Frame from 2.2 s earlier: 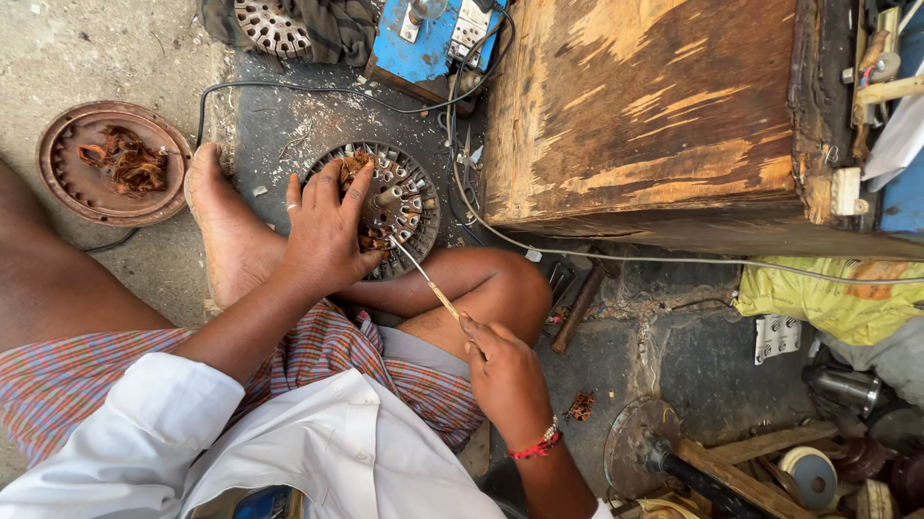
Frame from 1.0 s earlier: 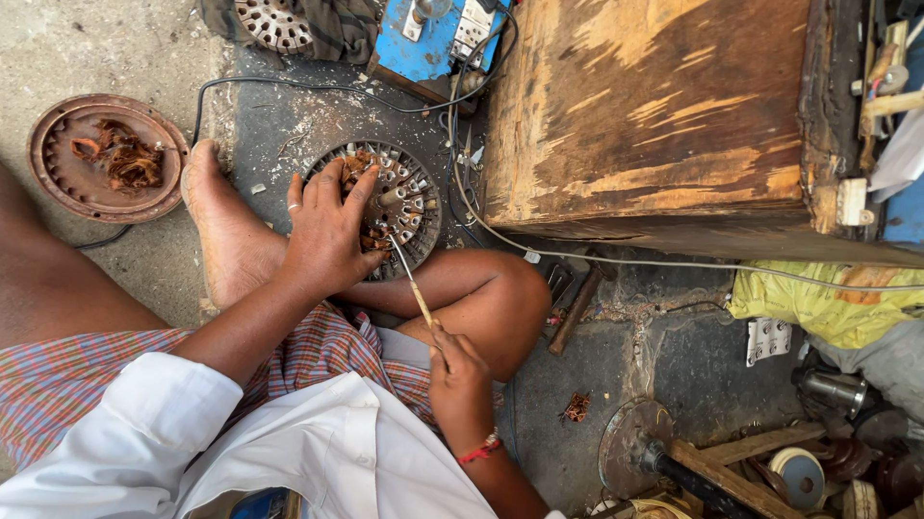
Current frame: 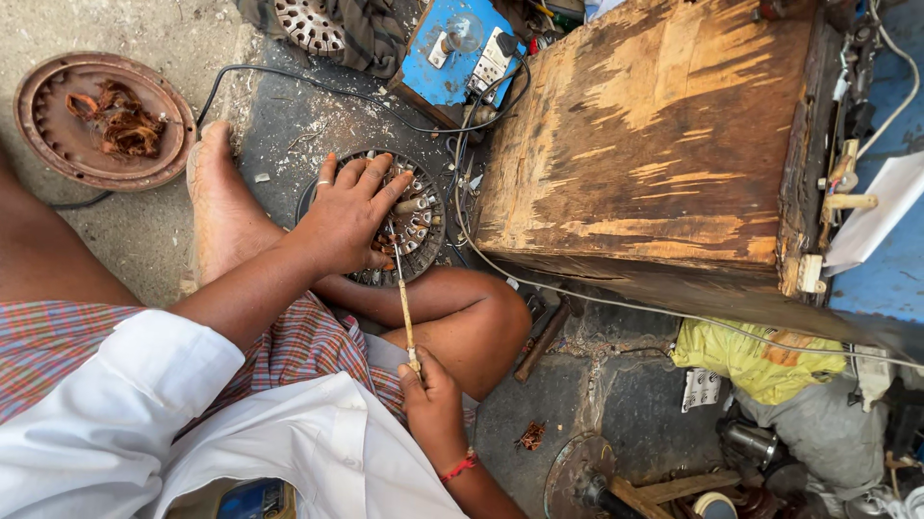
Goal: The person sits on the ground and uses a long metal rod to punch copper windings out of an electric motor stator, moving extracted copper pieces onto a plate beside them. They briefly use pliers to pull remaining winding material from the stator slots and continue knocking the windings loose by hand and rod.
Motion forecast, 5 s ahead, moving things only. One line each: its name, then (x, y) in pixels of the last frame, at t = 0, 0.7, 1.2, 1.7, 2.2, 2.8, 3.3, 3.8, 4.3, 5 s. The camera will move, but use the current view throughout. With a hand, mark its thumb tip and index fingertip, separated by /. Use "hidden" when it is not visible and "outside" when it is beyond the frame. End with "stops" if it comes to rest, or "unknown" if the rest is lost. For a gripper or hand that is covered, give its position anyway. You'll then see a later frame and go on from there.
long screwdriver with yellowish handle: (404, 303) (458, 264) (447, 264) (461, 268) (488, 272) (479, 274) (467, 310) (437, 330) (422, 328) (404, 328)
small clump of copper wire: (383, 247) (383, 247) (376, 229) (370, 213) (296, 152) (57, 96) hidden hidden hidden hidden
left hand: (381, 269)/(407, 172) (390, 263)/(414, 168) (387, 232)/(381, 194) (371, 220)/(368, 201) (313, 152)/(295, 142) (72, 73)/(26, 55) (356, 276)/(377, 166) (362, 261)/(382, 163) stops
right hand: (401, 367)/(402, 349) (499, 304)/(494, 311) (489, 317)/(480, 305) (500, 341)/(489, 321) (510, 344)/(501, 321) (501, 347)/(492, 328) (496, 376)/(489, 357) (466, 389)/(466, 369) (447, 386)/(447, 369) (414, 390)/(412, 374)

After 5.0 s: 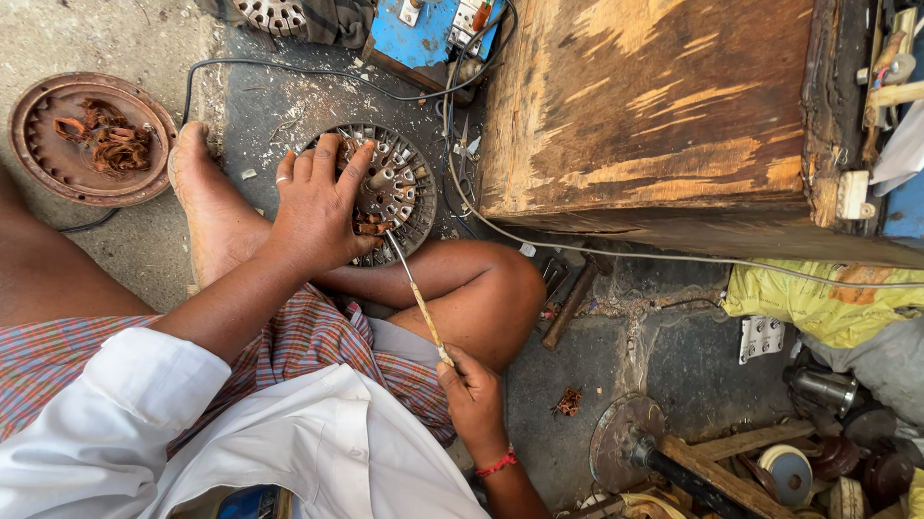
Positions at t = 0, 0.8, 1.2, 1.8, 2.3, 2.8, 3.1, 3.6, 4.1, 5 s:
long screwdriver with yellowish handle: (423, 306) (429, 292) (421, 279) (451, 256) (433, 270) (418, 275) (432, 276) (465, 264) stops
round motor stator with copper windings: (370, 189) (374, 180) (370, 182) (383, 175) (387, 181) (385, 186) (393, 188) (402, 182) stops
left hand: (371, 245)/(367, 140) (385, 242)/(374, 123) (379, 242)/(377, 131) (394, 232)/(385, 127) (403, 238)/(395, 137) (392, 236)/(407, 137) (404, 239)/(409, 144) (416, 236)/(414, 139) (414, 235)/(410, 140) (419, 243)/(407, 146)
right hand: (440, 367)/(437, 351) (441, 346)/(445, 327) (438, 331)/(441, 313) (483, 307)/(484, 290) (442, 331)/(446, 313) (412, 338)/(420, 322) (432, 342)/(438, 325) (483, 329)/(491, 301) (493, 314)/(497, 295) (488, 316)/(493, 294)

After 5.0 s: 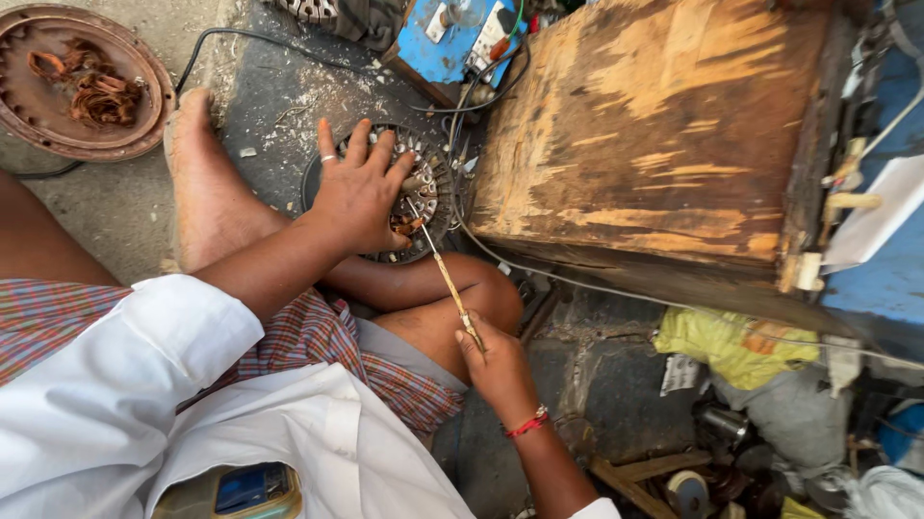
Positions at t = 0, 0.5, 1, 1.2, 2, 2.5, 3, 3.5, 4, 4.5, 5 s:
long screwdriver with yellowish handle: (446, 277) (441, 278) (458, 261) (458, 283) (398, 246) (400, 263) stops
round motor stator with copper windings: (396, 192) (385, 196) (391, 185) (383, 182) (344, 210) (361, 238) (370, 251) stops
left hand: (399, 248)/(403, 152) (385, 245)/(389, 157) (400, 238)/(389, 147) (394, 233)/(387, 147) (303, 172)/(351, 179) (352, 209)/(386, 220) (372, 230)/(391, 239) (367, 224)/(389, 237) (362, 222)/(389, 234) (358, 229)/(382, 244) (362, 233)/(385, 235)
right hand: (459, 328)/(465, 307) (458, 330)/(462, 313) (479, 312)/(476, 311) (471, 331)/(479, 312) (394, 305)/(411, 295) (379, 249)/(389, 209) (383, 258)/(401, 244) (383, 255)/(396, 239) (397, 239)/(396, 224) (396, 234)/(404, 230) (401, 244)/(402, 231)

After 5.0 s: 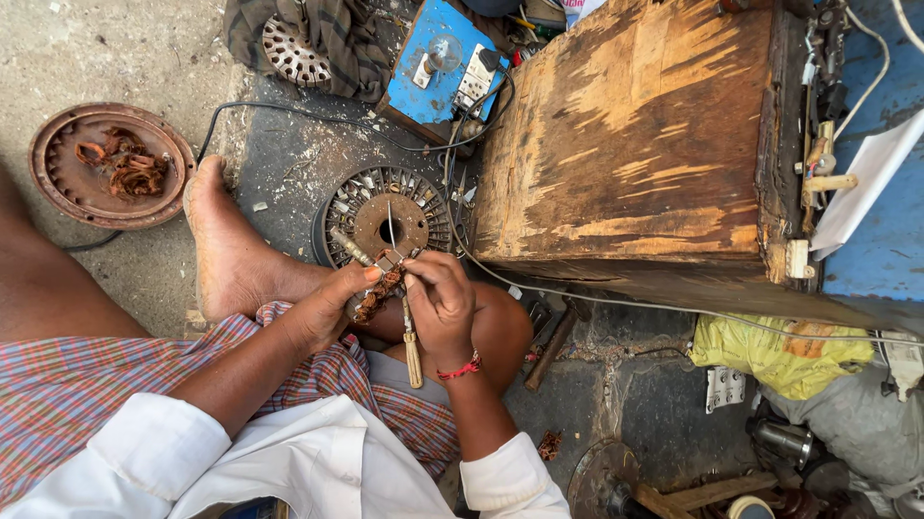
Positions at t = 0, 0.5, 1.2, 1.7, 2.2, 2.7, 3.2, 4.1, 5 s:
long screwdriver with yellowish handle: (404, 296) (404, 296) (404, 296) (404, 296) (404, 296) (406, 290) (462, 324) (447, 321) (472, 295)
round motor stator with copper windings: (378, 285) (379, 289) (378, 292) (380, 300) (382, 268) (379, 208) (383, 233) (380, 233) (387, 225)
left hand: (372, 271)/(396, 272) (374, 271)/(400, 271) (377, 279)/(397, 277) (375, 279)/(395, 284) (382, 283)/(379, 238) (398, 253)/(367, 172) (391, 277)/(387, 194) (391, 275)/(383, 197) (398, 278)/(386, 191)
right hand: (409, 277)/(408, 266) (397, 281)/(397, 272) (400, 291)/(400, 284) (408, 293)/(409, 283) (398, 294)/(396, 289) (393, 334)/(406, 313) (483, 372)/(485, 351) (464, 369)/(468, 348) (500, 338)/(500, 318)

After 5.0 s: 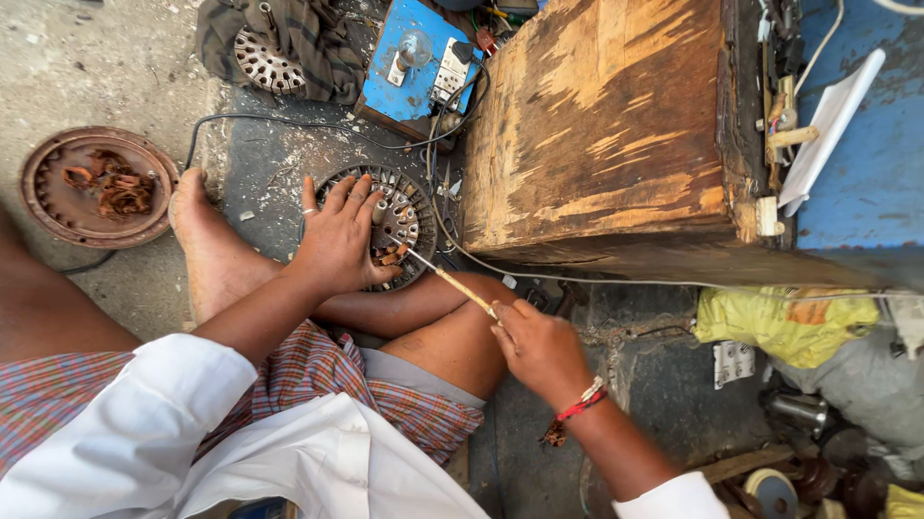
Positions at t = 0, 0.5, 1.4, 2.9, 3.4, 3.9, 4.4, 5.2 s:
long screwdriver with yellowish handle: (459, 287) (451, 304) (452, 316) (476, 283) (490, 305) (417, 279) (417, 281) (428, 301)
round motor stator with copper windings: (375, 226) (377, 245) (383, 246) (380, 240) (384, 237) (326, 240) (357, 264) (369, 282)
left hand: (391, 278)/(371, 193) (396, 288)/(400, 195) (400, 292)/(394, 195) (398, 286)/(371, 213) (401, 284)/(381, 207) (305, 219)/(334, 199) (310, 230)/(362, 230) (353, 269)/(380, 253)
right hand: (495, 329)/(494, 309) (483, 346)/(486, 326) (464, 355)/(469, 338) (439, 279)/(443, 278) (444, 287)/(448, 281) (406, 275)/(413, 268) (406, 262)/(415, 249) (368, 288)/(378, 282)

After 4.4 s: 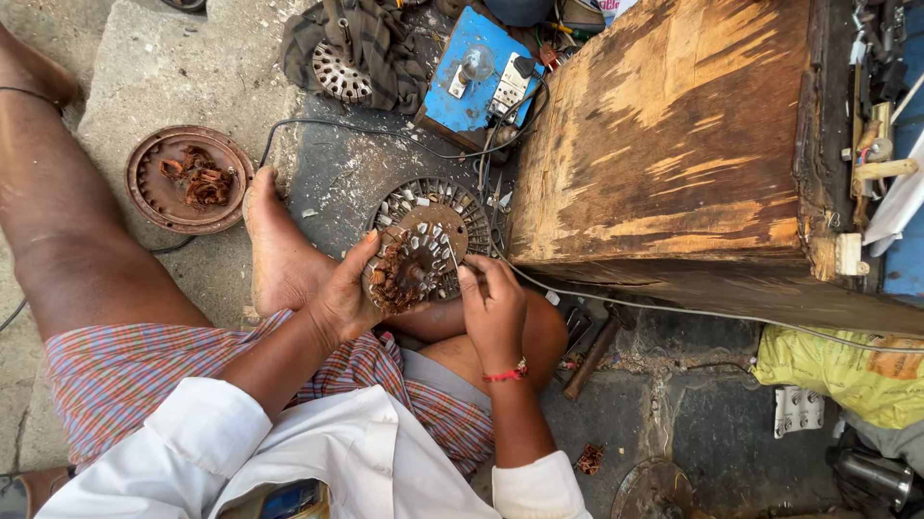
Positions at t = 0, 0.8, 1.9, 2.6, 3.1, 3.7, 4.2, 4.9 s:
long screwdriver with yellowish handle: (465, 288) (475, 309) (475, 309) (475, 309) (475, 309) (475, 309) (475, 309) hidden
round motor stator with copper windings: (409, 267) (419, 286) (422, 306) (385, 301) (349, 273) (345, 274) (365, 302) (358, 343)
left hand: (368, 231)/(416, 234) (405, 271)/(431, 258) (405, 271)/(443, 284) (342, 270)/(397, 273) (330, 258)/(371, 243) (289, 248)/(349, 245) (320, 286)/(364, 280) (310, 322)/(365, 321)
right hand: (456, 269)/(465, 257) (418, 291)/(428, 286) (445, 282)/(438, 266) (553, 353)/(555, 345) (534, 429)/(542, 421) (518, 294)/(520, 279) (434, 22)/(433, 10) outside

